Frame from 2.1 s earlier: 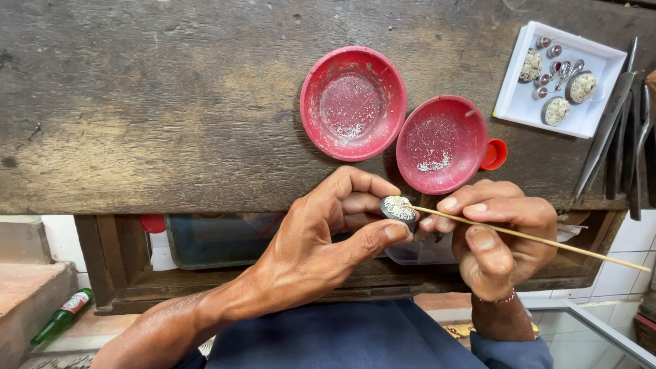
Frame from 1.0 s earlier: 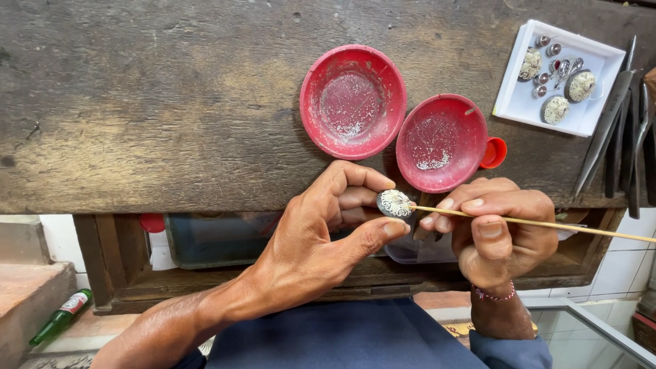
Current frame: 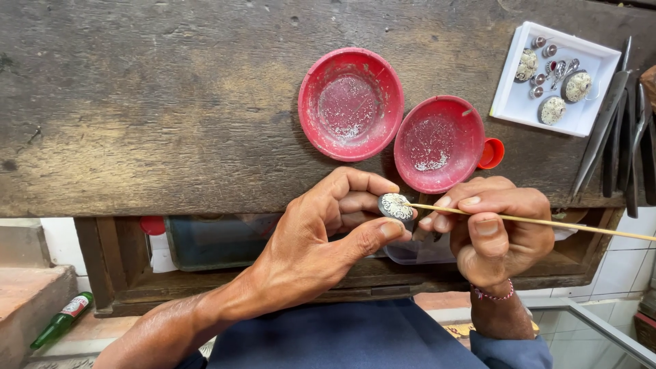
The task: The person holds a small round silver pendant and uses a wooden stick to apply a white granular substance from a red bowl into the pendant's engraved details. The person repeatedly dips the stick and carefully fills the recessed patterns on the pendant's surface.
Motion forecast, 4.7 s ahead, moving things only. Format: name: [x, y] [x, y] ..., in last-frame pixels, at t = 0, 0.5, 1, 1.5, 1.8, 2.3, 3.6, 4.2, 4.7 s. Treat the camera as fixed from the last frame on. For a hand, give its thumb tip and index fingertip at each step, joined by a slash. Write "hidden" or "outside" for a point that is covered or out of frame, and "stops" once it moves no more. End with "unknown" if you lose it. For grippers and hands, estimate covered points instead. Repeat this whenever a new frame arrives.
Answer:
thin wooden stick: [532, 220] [530, 225] [525, 230] [525, 231] [525, 233] [519, 237] [516, 249] [529, 236] [527, 236]
right hand: [484, 212]/[472, 203] [480, 215]/[471, 206] [477, 219]/[473, 209] [476, 219]/[473, 211] [476, 221]/[472, 212] [474, 227]/[473, 218] [473, 235]/[461, 236] [481, 225]/[475, 217] [478, 223]/[473, 217]

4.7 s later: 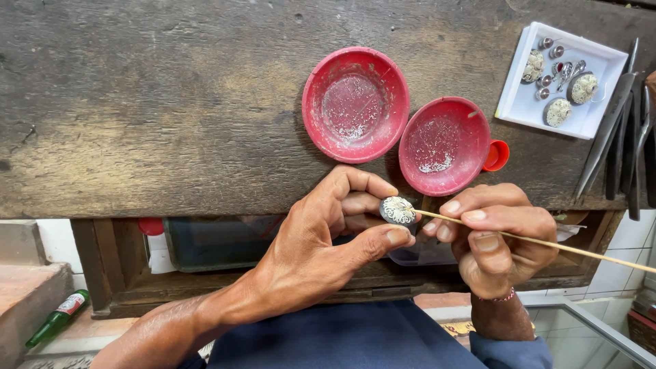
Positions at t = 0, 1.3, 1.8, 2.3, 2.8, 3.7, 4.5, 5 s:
thin wooden stick: [534, 241] [535, 245] [535, 244] [535, 244] [537, 244] [537, 245] [532, 255] [531, 255]
left hand: [401, 238]/[390, 199] [406, 234]/[376, 198] stops

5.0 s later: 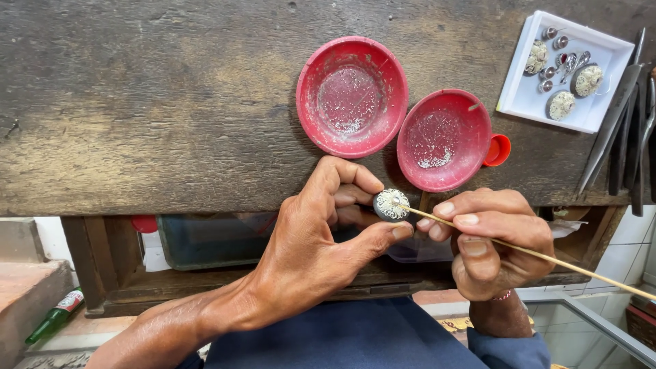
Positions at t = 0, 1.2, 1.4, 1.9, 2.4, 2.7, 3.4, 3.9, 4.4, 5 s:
thin wooden stick: [531, 252] [527, 240] [523, 244] [532, 252] [552, 238] [543, 234] [546, 214] [549, 213] [554, 218] [542, 214]
left hand: [404, 232]/[372, 193] [407, 234]/[377, 193] [408, 234]/[376, 192] [409, 235]/[382, 191] [405, 238]/[391, 196] [401, 236]/[390, 194] [401, 236]/[390, 196] [401, 235]/[391, 196] [400, 232]/[399, 191] [395, 230]/[401, 190]
right hand: [473, 228]/[469, 222] [470, 198]/[466, 193] [468, 202]/[460, 195] [477, 208]/[470, 204] [496, 219]/[490, 215] [490, 216]/[481, 214] [498, 202]/[484, 202] [505, 201]/[490, 202] [513, 213]/[496, 207] [489, 209]/[480, 202]

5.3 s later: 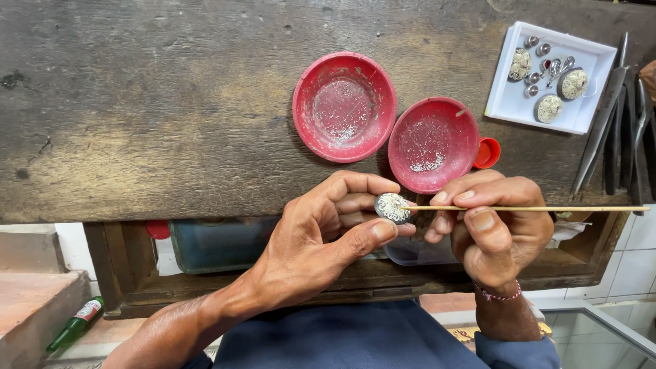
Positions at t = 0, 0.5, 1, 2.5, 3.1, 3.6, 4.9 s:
left hand: [389, 230]/[392, 191] [389, 231]/[394, 192] [389, 231]/[394, 192] [392, 236]/[387, 201] [394, 238]/[387, 200] [395, 238]/[387, 201] [400, 244]/[378, 208]

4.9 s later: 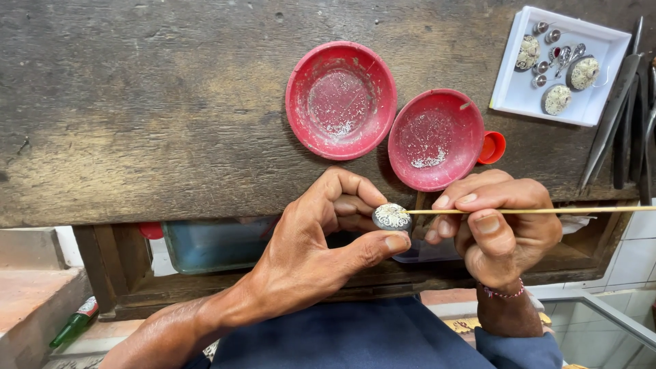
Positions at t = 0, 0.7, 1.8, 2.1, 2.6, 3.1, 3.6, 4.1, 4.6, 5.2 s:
round silver filigree pendant: [392, 218] [392, 218] [394, 209] [392, 208] [402, 217] [397, 225] [394, 227] [398, 220] [404, 213] [397, 210]
thin wooden stick: [532, 211] [530, 212] [537, 220] [570, 233] [641, 205] [628, 205] [624, 205] [624, 203] [617, 202] [541, 221]
left hand: [401, 245]/[378, 207] [401, 245]/[377, 208] [390, 233]/[390, 192] [389, 229]/[398, 189] [395, 244]/[407, 196] [392, 251]/[392, 210] [391, 253]/[389, 213] [395, 245]/[394, 204] [401, 234]/[405, 198] [398, 234]/[393, 199]
right hand: [483, 210]/[471, 203] [483, 211]/[469, 204] [489, 214]/[480, 208] [511, 218]/[497, 211] [586, 170]/[567, 165] [568, 168]/[555, 161] [560, 165]/[551, 159] [565, 167]/[554, 162] [596, 194]/[564, 187] [489, 213]/[477, 204]

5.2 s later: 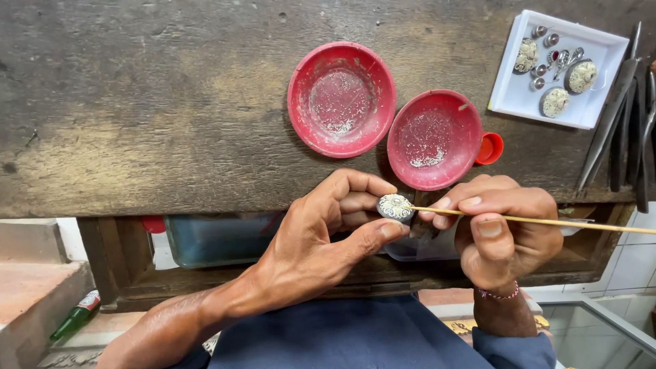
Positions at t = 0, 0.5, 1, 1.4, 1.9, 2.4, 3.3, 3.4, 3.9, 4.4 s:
thin wooden stick: [535, 220] [533, 220] [531, 218] [532, 213] [532, 210] [549, 213] [615, 198] [614, 198] [610, 199] [615, 196]
left hand: [395, 231]/[391, 197] [397, 234]/[392, 199] [397, 233]/[393, 199] [396, 234]/[394, 200] [393, 232]/[401, 197] [392, 227]/[407, 195] stops
right hand: [484, 212]/[473, 203] [479, 211]/[466, 205] [478, 208]/[467, 205] [481, 206]/[468, 204] [484, 205]/[471, 203] [508, 203]/[486, 201] [553, 160]/[543, 161] [552, 159]/[542, 162] [552, 159]/[543, 161] [576, 173]/[561, 173]

